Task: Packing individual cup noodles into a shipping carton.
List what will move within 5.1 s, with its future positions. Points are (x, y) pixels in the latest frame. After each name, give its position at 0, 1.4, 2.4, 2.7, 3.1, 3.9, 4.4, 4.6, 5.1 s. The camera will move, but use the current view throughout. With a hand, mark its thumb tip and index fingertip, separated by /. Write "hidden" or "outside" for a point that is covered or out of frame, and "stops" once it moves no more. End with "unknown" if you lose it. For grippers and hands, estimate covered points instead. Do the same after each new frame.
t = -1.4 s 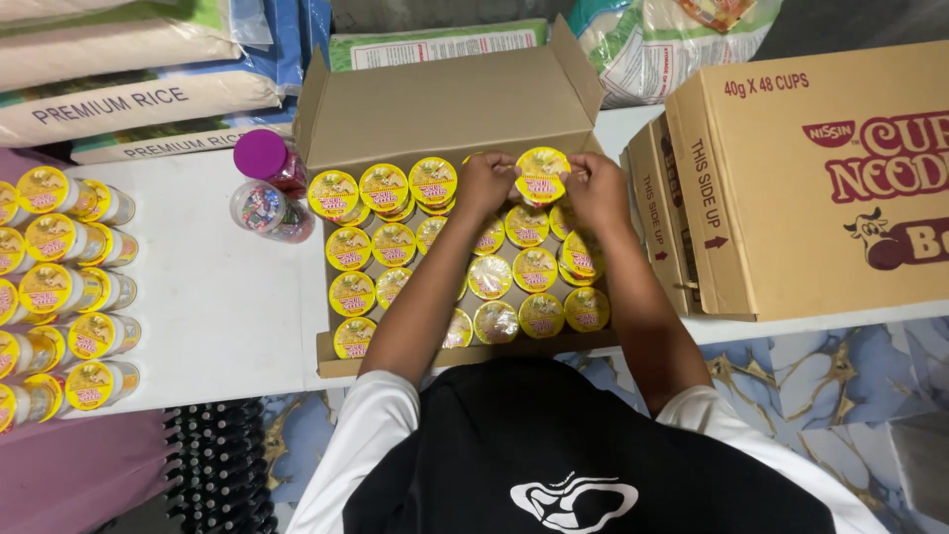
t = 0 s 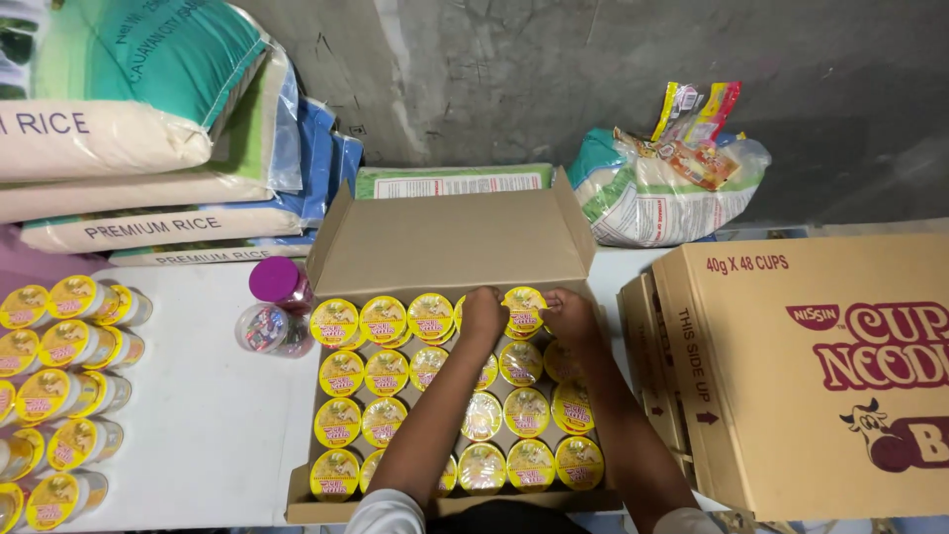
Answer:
yellow-lidded noodle cup: (575, 406) (604, 369) (588, 289) (592, 288) (567, 320) stops
left hand: (499, 305)/(499, 298) (582, 361)/(575, 360) (567, 287)/(562, 283) (571, 293)/(564, 275) (443, 391)/(397, 347) outside outside (76, 531)/outside (47, 460)/outside
right hand: (540, 311)/(542, 296) (619, 366)/(625, 364) (616, 281)/(609, 279) (603, 285)/(611, 270) (459, 376)/(470, 308) outside/(141, 482) (100, 521)/(68, 460) (84, 494)/(47, 436) (42, 444)/outside

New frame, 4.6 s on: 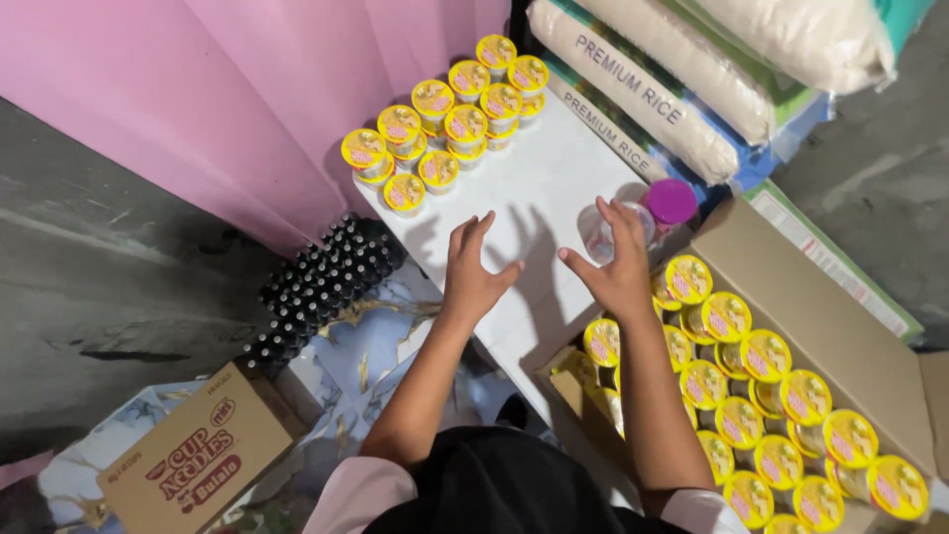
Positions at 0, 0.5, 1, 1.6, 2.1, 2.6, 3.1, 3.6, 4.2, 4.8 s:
yellow-lidded noodle cup: (466, 128) (466, 128) (487, 156) (496, 165) (492, 172) (488, 172) (529, 190) (642, 290) (646, 359) (642, 408)
yellow-lidded noodle cup: (501, 105) (501, 105) (521, 133) (530, 139) (531, 145) (538, 160) (588, 202) (700, 325) (704, 407) (681, 447)
left hand: (518, 265)/(489, 211) (494, 181)/(473, 128) (494, 165)/(483, 116) (487, 167)/(486, 124) (487, 174)/(481, 129) (484, 171)/(475, 120) (525, 205)/(534, 147) (661, 325)/(689, 267) (670, 405)/(696, 343) (658, 446)/(688, 388)
right hand: (563, 255)/(600, 199) (506, 169)/(527, 111) (496, 145)/(504, 90) (508, 147)/(507, 101) (507, 149)/(507, 109) (511, 158)/(516, 113) (561, 205)/(591, 161) (698, 348)/(749, 315) (708, 436)/(761, 401) (687, 462)/(722, 431)

